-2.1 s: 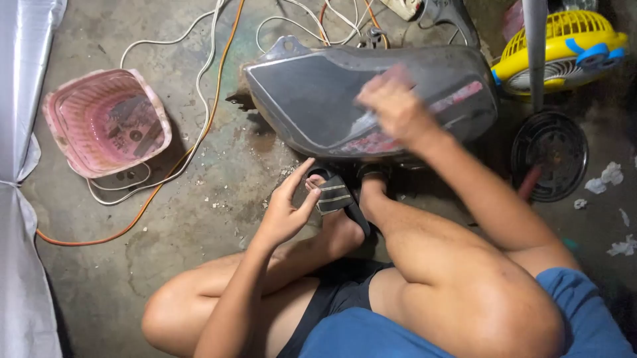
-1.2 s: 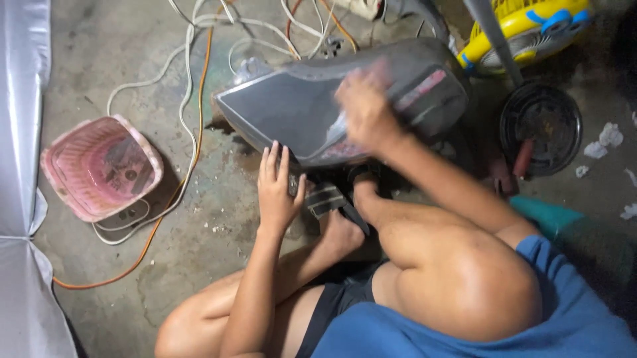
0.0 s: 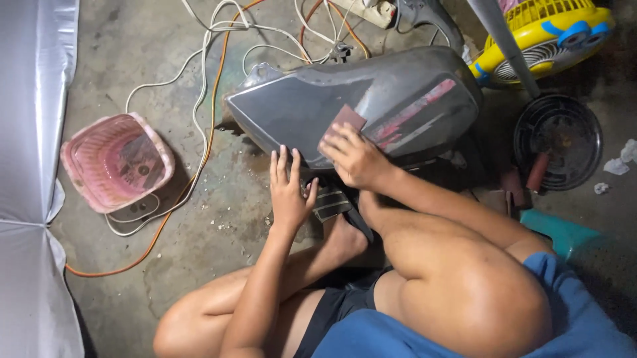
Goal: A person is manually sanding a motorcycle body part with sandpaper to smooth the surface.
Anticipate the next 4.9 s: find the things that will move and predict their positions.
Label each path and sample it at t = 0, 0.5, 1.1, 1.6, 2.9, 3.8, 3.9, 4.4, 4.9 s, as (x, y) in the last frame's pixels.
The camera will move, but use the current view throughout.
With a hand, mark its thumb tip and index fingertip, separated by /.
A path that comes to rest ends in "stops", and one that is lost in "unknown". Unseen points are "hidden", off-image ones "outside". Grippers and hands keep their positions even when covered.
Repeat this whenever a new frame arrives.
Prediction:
reddish-brown sandpaper piece: (343, 126) (361, 95) (337, 117) (347, 104) (378, 83) (339, 126) (383, 77) (374, 76) (359, 112)
left hand: (313, 182)/(294, 152) (312, 181)/(294, 150) (312, 178)/(286, 148) (311, 178)/(285, 148) (307, 169)/(276, 145) (307, 175)/(295, 146) stops
right hand: (328, 152)/(321, 140) (344, 122)/(337, 113) (326, 146)/(316, 133) (325, 135)/(319, 128) (347, 106)/(345, 94) (325, 153)/(319, 146) (360, 103)/(352, 93) (351, 102)/(343, 94) (341, 135)/(337, 124)

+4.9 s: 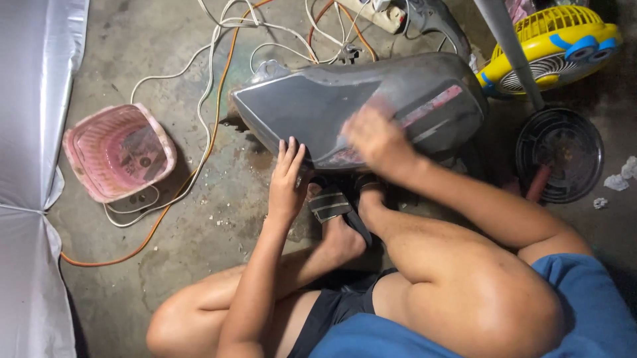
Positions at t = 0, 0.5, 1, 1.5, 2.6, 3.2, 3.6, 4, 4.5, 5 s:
reddish-brown sandpaper piece: (368, 115) (380, 88) (348, 125) (378, 69) (366, 91) (386, 73) (393, 66) (384, 79) (344, 126) (403, 80)
right hand: (350, 137)/(346, 127) (358, 105)/(355, 90) (336, 150)/(327, 144) (351, 95)/(348, 80) (341, 113)/(338, 98) (365, 93)/(357, 84) (361, 88)/(359, 74) (356, 96)/(349, 89) (332, 151)/(325, 144) (370, 103)/(365, 90)

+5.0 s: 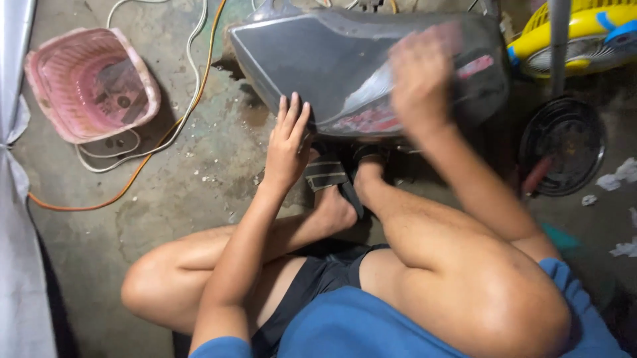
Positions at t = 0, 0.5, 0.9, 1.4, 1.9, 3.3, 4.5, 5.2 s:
reddish-brown sandpaper piece: (438, 42) (412, 60) (448, 35) (371, 87) (427, 35) (380, 46) (298, 47) (274, 18)
left hand: (310, 137)/(308, 106) (312, 137)/(310, 107) (309, 136)/(306, 104) (309, 136)/(306, 104) (308, 139)/(308, 107) (302, 144)/(298, 104) (301, 138)/(275, 103) (297, 140)/(270, 100)
right hand: (394, 65)/(392, 47) (383, 85)/(378, 71) (406, 51)/(405, 37) (347, 118)/(342, 102) (386, 49)/(385, 32) (362, 80)/(345, 59) (298, 115)/(277, 61) (265, 98)/(250, 36)

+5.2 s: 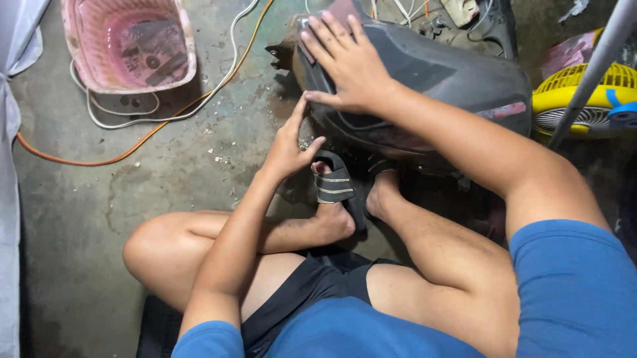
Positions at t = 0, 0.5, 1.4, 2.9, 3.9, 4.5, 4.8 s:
reddish-brown sandpaper piece: (334, 22) (348, 23) (394, 106) (348, 29) (392, 93) (398, 94) (352, 17)
right hand: (304, 93)/(304, 32) (315, 99)/(315, 34) (369, 177)/(367, 118) (317, 109)/(316, 43) (372, 161)/(365, 107) (376, 162)/(372, 109) (322, 96)/(321, 32)

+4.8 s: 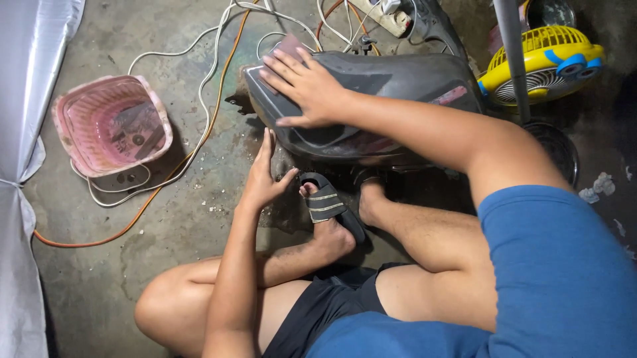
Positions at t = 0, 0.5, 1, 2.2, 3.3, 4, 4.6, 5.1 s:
reddish-brown sandpaper piece: (286, 56) (319, 89) (343, 111) (337, 106) (281, 55) (273, 62) (283, 69) (338, 109)
left hand: (295, 173)/(265, 130) (298, 174)/(268, 130) (291, 165)/(283, 133) (299, 173)/(287, 135) (294, 177)/(283, 137) (294, 175)/(282, 140) (294, 176)/(282, 139) (299, 176)/(285, 134)
right hand: (279, 126)/(264, 74) (318, 153)/(300, 107) (337, 173)/(324, 127) (329, 169)/(317, 123) (269, 118)/(256, 65) (267, 130)/(251, 79) (281, 141)/(261, 89) (338, 173)/(319, 129)

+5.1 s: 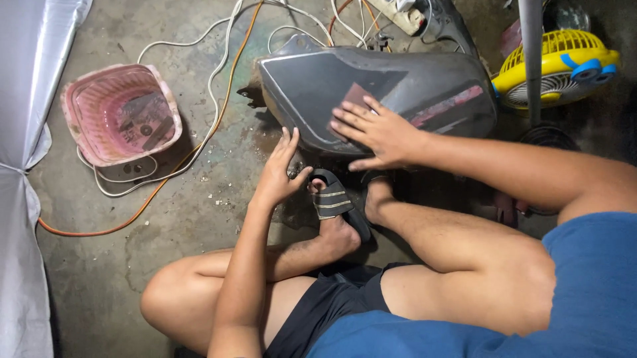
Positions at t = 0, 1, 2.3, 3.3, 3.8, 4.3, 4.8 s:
reddish-brown sandpaper piece: (353, 104) (302, 56) (312, 57) (348, 85) (328, 60) (346, 70) (386, 99)
right hand: (350, 170)/(333, 124) (289, 128)/(276, 72) (302, 127)/(287, 72) (344, 158)/(327, 104) (317, 132)/(307, 75) (337, 141)/(322, 85) (378, 172)/(365, 116)

